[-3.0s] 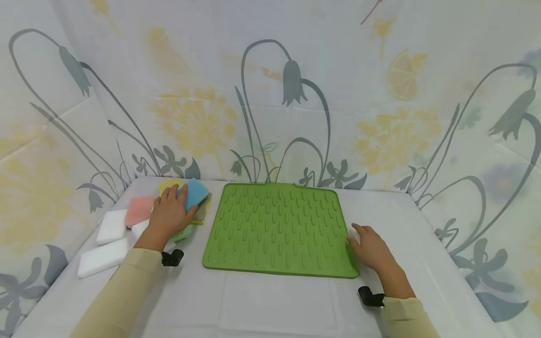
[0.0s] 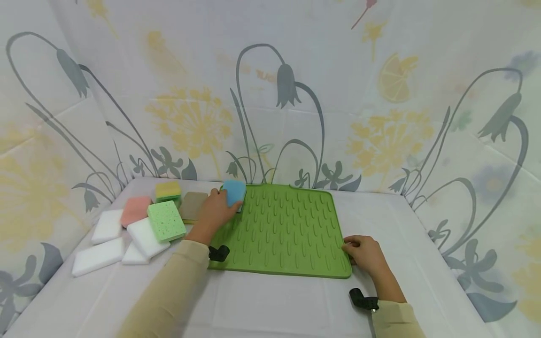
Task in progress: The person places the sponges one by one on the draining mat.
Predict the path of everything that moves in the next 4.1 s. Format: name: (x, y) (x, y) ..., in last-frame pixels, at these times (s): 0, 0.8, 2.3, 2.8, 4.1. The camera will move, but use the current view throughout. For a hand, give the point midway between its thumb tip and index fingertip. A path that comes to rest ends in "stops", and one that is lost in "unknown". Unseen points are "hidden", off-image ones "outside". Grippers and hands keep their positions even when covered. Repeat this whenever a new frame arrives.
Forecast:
blue sponge: (234, 194) (258, 198) (289, 197) (300, 197) (315, 199)
left hand: (235, 196) (261, 199) (292, 197) (302, 197) (318, 198)

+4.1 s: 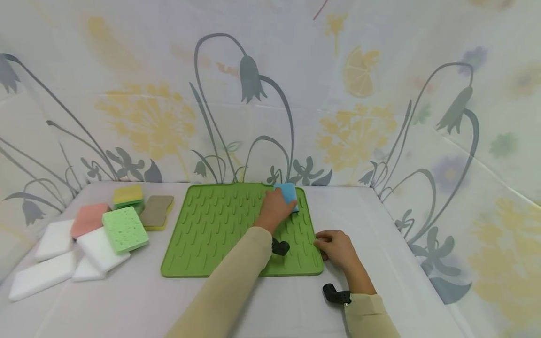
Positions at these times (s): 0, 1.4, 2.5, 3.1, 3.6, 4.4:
left hand: (290, 194) (295, 194) (263, 201) (238, 204) (219, 207) (183, 217)

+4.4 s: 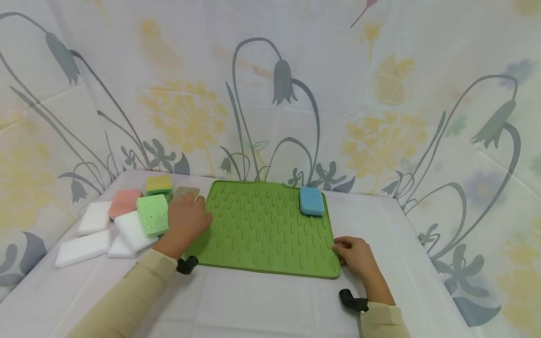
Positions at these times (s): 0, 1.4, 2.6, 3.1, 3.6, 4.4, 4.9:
light green speckled sponge: (154, 215) (154, 212) (170, 200) (186, 199) (206, 197) (232, 197) (245, 197)
left hand: (208, 209) (177, 220) (191, 211) (205, 207) (223, 206) (247, 208) (260, 207)

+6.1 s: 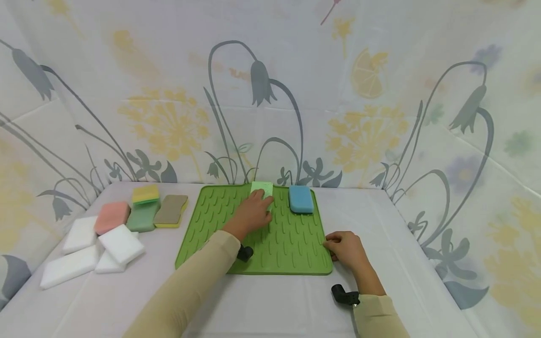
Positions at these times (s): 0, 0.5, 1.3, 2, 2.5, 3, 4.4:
light green speckled sponge: (261, 195) (268, 195) (273, 196) stops
left hand: (274, 204) (280, 203) (286, 204) (287, 204) (286, 204) (282, 206) (241, 207)

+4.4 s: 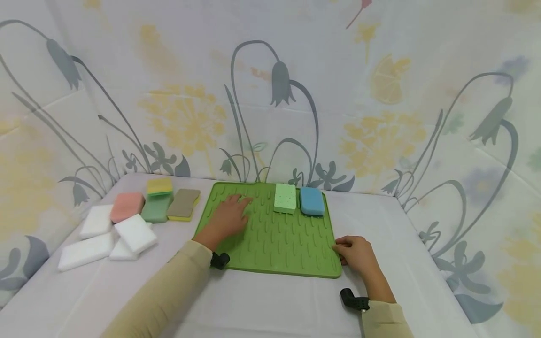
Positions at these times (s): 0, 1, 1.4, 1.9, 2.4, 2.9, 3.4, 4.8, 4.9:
brown and yellow sponge: (183, 205) (183, 205) (183, 205) (183, 205) (186, 203) (187, 203) (189, 199) (218, 190) (221, 189)
left hand: (252, 205) (216, 205) (203, 205) (198, 206) (197, 210) (199, 212) (201, 207) (230, 198) (232, 198)

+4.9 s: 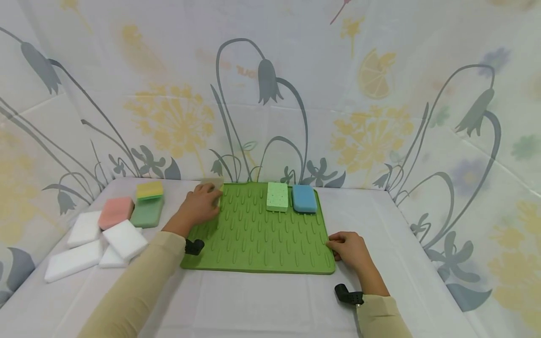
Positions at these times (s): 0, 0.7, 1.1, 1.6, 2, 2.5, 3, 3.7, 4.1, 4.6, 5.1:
brown and yellow sponge: (211, 191) (227, 189) (235, 190) (244, 191) (249, 191) (252, 193) stops
left hand: (224, 199) (241, 196) (247, 196) (255, 197) (260, 198) (264, 199) (266, 201) (264, 199) (261, 198) (246, 195) (230, 193)

